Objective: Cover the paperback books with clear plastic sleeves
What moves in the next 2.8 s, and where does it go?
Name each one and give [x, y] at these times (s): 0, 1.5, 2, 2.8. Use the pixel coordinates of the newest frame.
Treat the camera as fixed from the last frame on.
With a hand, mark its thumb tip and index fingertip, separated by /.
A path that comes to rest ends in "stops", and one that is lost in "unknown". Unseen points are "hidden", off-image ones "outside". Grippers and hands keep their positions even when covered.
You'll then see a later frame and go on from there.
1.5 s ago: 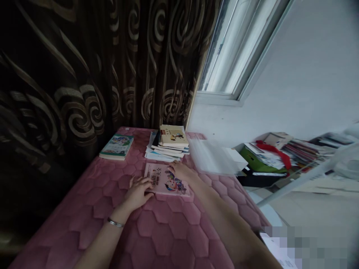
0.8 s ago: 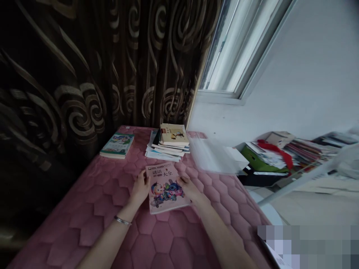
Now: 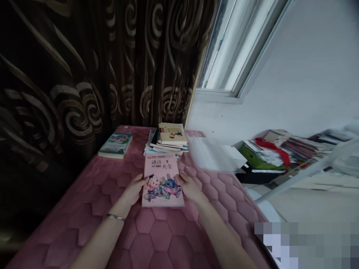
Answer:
left hand: [152, 178]/[152, 175] [151, 171]/[148, 168] [149, 178]/[147, 171] [150, 182]/[151, 172]

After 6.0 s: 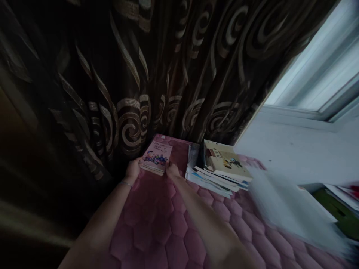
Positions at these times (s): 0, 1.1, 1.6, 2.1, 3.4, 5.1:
clear plastic book sleeve: hidden hidden hidden [286, 200] [239, 241] [220, 235]
left hand: [140, 165]/[143, 158] [185, 212]/[187, 201] [199, 225]/[195, 209] [197, 225]/[195, 209] [193, 214]/[196, 213] [193, 220]/[194, 223]
right hand: [168, 161]/[168, 162] [201, 222]/[193, 207] [237, 231]/[226, 225] [301, 228]/[290, 222] outside/[227, 262] [244, 242]/[246, 252]

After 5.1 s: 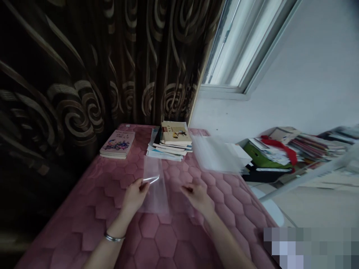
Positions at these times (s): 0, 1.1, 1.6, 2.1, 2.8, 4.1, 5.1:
clear plastic book sleeve: [167, 188] [173, 194] [171, 196] stops
cream illustrated paperback: [176, 133] [176, 133] [176, 133] [175, 136] [173, 186] [186, 187] [183, 188]
left hand: [147, 184]/[148, 187] [172, 216]/[176, 198] [171, 217]/[176, 197] [169, 215]/[175, 197] [167, 216]/[175, 202] [159, 210]/[165, 187] [168, 216]/[166, 192]

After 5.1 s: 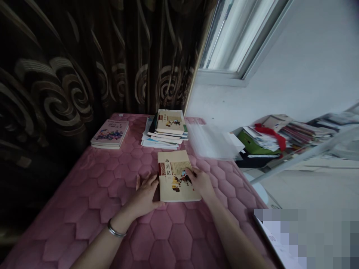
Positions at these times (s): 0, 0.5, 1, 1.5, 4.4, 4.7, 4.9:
clear plastic book sleeve: [165, 185] [165, 185] [164, 186] [164, 185] [163, 170] [165, 165] [165, 162]
cream illustrated paperback: [178, 176] [178, 176] [177, 176] [177, 177] [167, 211] stops
left hand: [163, 203]/[161, 180] [164, 204]/[162, 182] [165, 205]/[162, 179] [164, 205]/[161, 181] [155, 186]/[157, 184] [156, 186]/[157, 185] [157, 183]/[159, 182]

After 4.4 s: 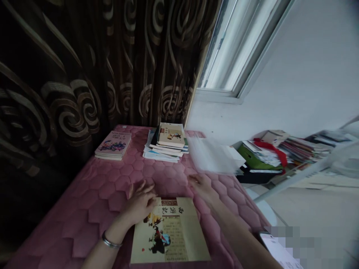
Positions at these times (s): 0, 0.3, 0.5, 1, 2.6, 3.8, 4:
clear plastic book sleeve: [165, 183] [167, 178] [167, 175] [165, 174] stops
cream illustrated paperback: [169, 228] [170, 228] [169, 226] [170, 224] [170, 213] stops
left hand: [156, 200]/[158, 198] [158, 200]/[159, 199] [159, 196]/[160, 196] [159, 195]/[160, 194] [139, 178]/[145, 184] unknown

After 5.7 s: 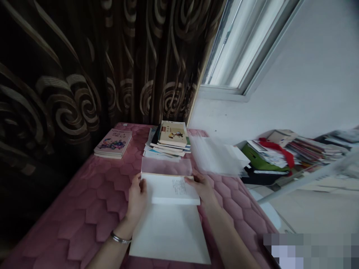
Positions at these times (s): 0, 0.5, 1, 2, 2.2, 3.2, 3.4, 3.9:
right hand: [184, 177]/[185, 172] [185, 179]/[187, 178] [185, 178]/[187, 178] [186, 177]/[186, 181] [187, 177]/[186, 181] [189, 179]/[195, 188] [189, 179]/[194, 186] [188, 178]/[189, 186]

